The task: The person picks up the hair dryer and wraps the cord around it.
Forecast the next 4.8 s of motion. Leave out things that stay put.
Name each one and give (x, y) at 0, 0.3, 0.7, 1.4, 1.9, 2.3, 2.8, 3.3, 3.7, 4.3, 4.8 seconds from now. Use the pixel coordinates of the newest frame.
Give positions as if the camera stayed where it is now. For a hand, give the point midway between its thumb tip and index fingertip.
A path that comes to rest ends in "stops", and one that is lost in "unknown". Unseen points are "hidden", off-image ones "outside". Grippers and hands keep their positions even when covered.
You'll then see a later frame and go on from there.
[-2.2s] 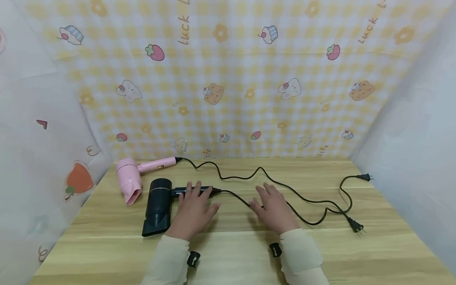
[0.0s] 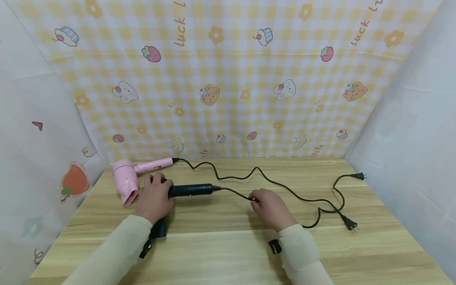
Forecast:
black hair dryer with cord: (177, 191) (181, 189) (199, 188) (201, 189) (207, 192) (211, 195) stops
left hand: (169, 192) (173, 192) (190, 192) (190, 191) (198, 193) (203, 195) (205, 197) (206, 197) (205, 195) stops
right hand: (247, 202) (251, 199) (258, 186) (241, 201) (244, 199) (254, 192) (262, 192) stops

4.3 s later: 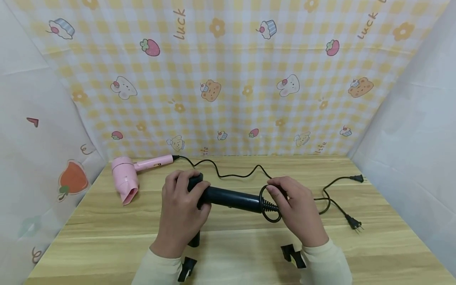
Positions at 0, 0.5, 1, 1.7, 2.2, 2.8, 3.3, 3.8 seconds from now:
black hair dryer with cord: (214, 196) (213, 195) (212, 194) (202, 190) stops
left hand: (204, 192) (203, 192) (202, 191) (191, 188) stops
right hand: (266, 188) (265, 189) (260, 191) (248, 208) (248, 212) (247, 215) (246, 213) (246, 201)

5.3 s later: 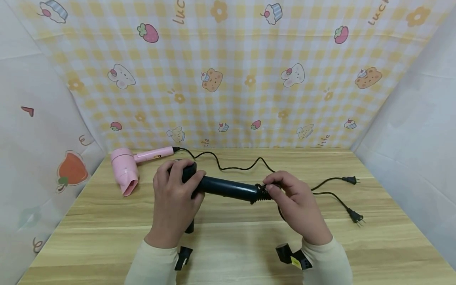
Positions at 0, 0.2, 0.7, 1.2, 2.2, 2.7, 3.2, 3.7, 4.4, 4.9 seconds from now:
black hair dryer with cord: (209, 185) (211, 186) (214, 187) (213, 186) (206, 182) (203, 181) (201, 180) (199, 179) (203, 181) (206, 183)
left hand: (200, 182) (202, 183) (204, 183) (203, 182) (195, 177) (192, 176) (191, 177) (190, 177) (193, 178) (198, 180)
right hand: (265, 186) (265, 185) (266, 184) (260, 183) (251, 194) (243, 200) (238, 210) (238, 214) (252, 207) (258, 191)

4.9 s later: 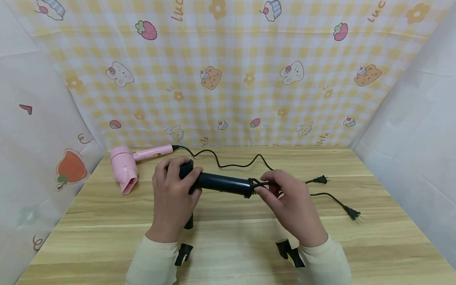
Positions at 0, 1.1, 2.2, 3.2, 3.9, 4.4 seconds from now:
right hand: (257, 189) (263, 181) (246, 191) (251, 193) (245, 199) (242, 208)

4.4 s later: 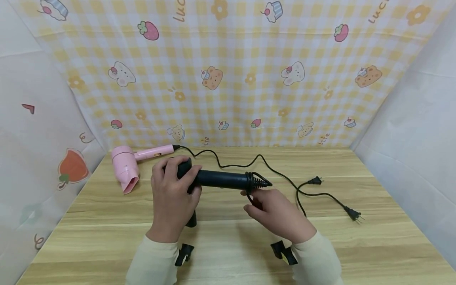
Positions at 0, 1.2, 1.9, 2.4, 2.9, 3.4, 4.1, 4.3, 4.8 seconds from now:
black hair dryer with cord: (205, 178) (207, 178) (208, 179) (212, 182) (214, 183) (216, 185) (216, 183) (215, 182) (212, 179)
left hand: (195, 174) (198, 175) (199, 175) (203, 176) (205, 178) (207, 179) (206, 179) (205, 178) (203, 176)
right hand: (243, 208) (254, 204) (257, 190) (261, 185) (266, 185) (267, 181) (263, 179) (260, 179) (253, 183)

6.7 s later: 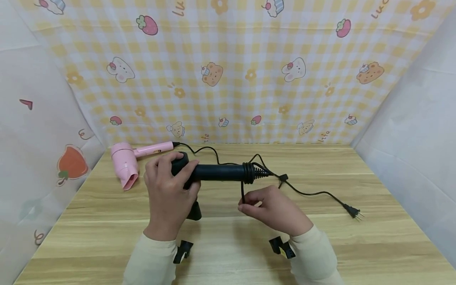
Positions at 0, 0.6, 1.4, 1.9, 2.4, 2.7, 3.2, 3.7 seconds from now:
black hair dryer with cord: (202, 172) (200, 171) (209, 176) (213, 179) (216, 180) (218, 182) (216, 181) (209, 177)
left hand: (193, 170) (190, 169) (200, 173) (205, 175) (207, 176) (210, 179) (208, 177) (201, 173)
right hand: (237, 211) (247, 222) (256, 193) (261, 184) (266, 177) (268, 177) (260, 176) (249, 191)

